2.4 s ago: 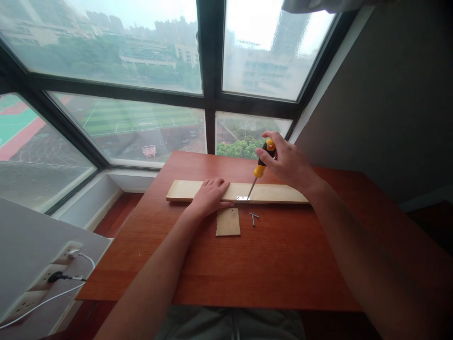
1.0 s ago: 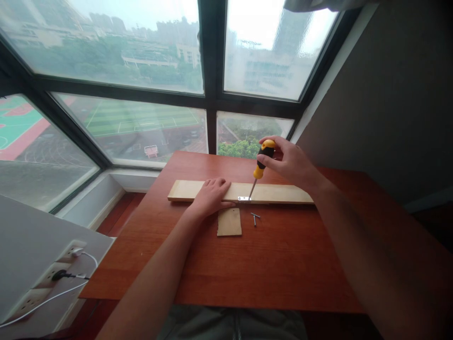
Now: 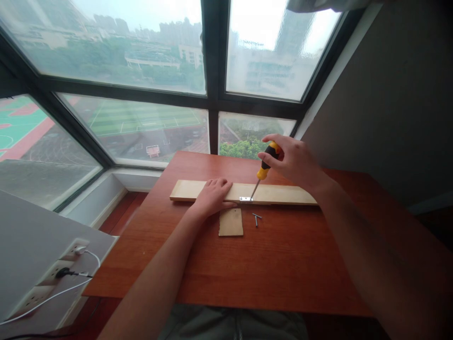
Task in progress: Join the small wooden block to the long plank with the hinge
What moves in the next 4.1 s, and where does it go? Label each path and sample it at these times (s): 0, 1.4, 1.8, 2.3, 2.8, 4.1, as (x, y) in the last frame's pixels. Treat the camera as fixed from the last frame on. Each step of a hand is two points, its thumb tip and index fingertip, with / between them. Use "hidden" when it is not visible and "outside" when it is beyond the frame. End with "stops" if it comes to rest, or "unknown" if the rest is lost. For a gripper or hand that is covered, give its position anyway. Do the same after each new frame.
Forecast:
right hand: (260, 155)/(262, 143) (258, 156)/(258, 149) (257, 155)/(261, 149) (261, 158)/(260, 151) (263, 161)/(258, 152) (258, 161)/(254, 151)

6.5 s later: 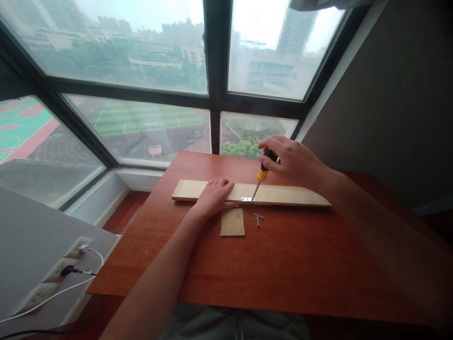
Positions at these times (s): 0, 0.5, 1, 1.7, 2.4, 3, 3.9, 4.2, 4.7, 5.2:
yellow and black screwdriver: (263, 172) (263, 173) (262, 173) (263, 173) (262, 173) (262, 172) (268, 163) (269, 175) (264, 189) (271, 188)
left hand: (236, 205)/(236, 186) (236, 205)/(235, 186) (236, 205)/(236, 186) (237, 205)/(235, 187) (238, 206)/(235, 187) (238, 206)/(235, 187) (237, 206)/(235, 186) (237, 204)/(235, 184) (233, 218)/(234, 204) (233, 235)/(237, 223)
right hand: (262, 158)/(258, 149) (264, 160)/(256, 151) (263, 163)/(257, 154) (264, 163)/(258, 152) (260, 163)/(258, 155) (257, 160)/(260, 149) (272, 143)/(282, 146) (289, 169)/(287, 173) (273, 195)/(267, 192) (276, 191)/(271, 191)

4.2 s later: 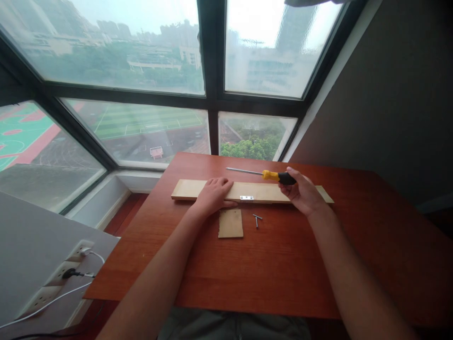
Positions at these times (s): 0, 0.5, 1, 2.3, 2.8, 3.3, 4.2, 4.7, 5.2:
yellow and black screwdriver: (268, 175) (263, 190) (270, 188) (262, 204) (265, 200) (262, 198) (265, 198) (273, 196) (260, 190)
small wooden block: (230, 224) (230, 224) (230, 224) (236, 221) (232, 215) (233, 216) (244, 212) (247, 213) (249, 214)
silver screw: (258, 216) (258, 216) (258, 216) (255, 210) (257, 204) (253, 200) (255, 202) (261, 201) (250, 198)
left hand: (236, 205)/(234, 185) (232, 219)/(232, 205) (232, 237)/(236, 224) (236, 227)/(228, 210) (232, 214)/(225, 199) (232, 212)/(228, 205) (244, 211)/(240, 207) (246, 211)/(243, 208) (247, 212)/(245, 208)
right hand: (287, 168)/(286, 172) (272, 195)/(266, 192) (275, 191)/(270, 191) (260, 211)/(261, 213) (262, 204)/(261, 206) (258, 203)/(258, 205) (259, 202)/(258, 203) (263, 199)/(264, 201) (251, 196)/(253, 199)

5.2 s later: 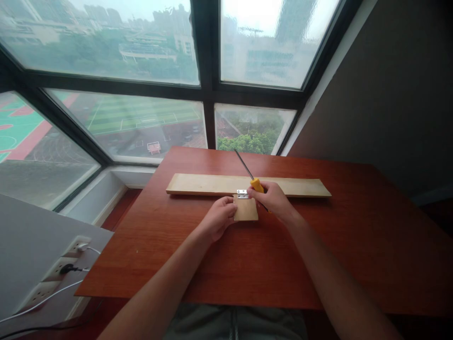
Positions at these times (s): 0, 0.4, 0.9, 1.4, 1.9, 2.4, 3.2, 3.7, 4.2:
yellow and black screwdriver: (256, 184) (244, 186) (241, 187) (262, 201) (257, 216) (268, 214) (268, 188) (255, 183) (252, 186)
right hand: (247, 191)/(249, 194) (239, 193)/(243, 197) (237, 193)/(243, 196) (256, 207)/(261, 208) (256, 220)/(258, 222) (269, 219)/(269, 220) (257, 196)/(260, 196) (248, 191)/(251, 195) (247, 193)/(250, 195)

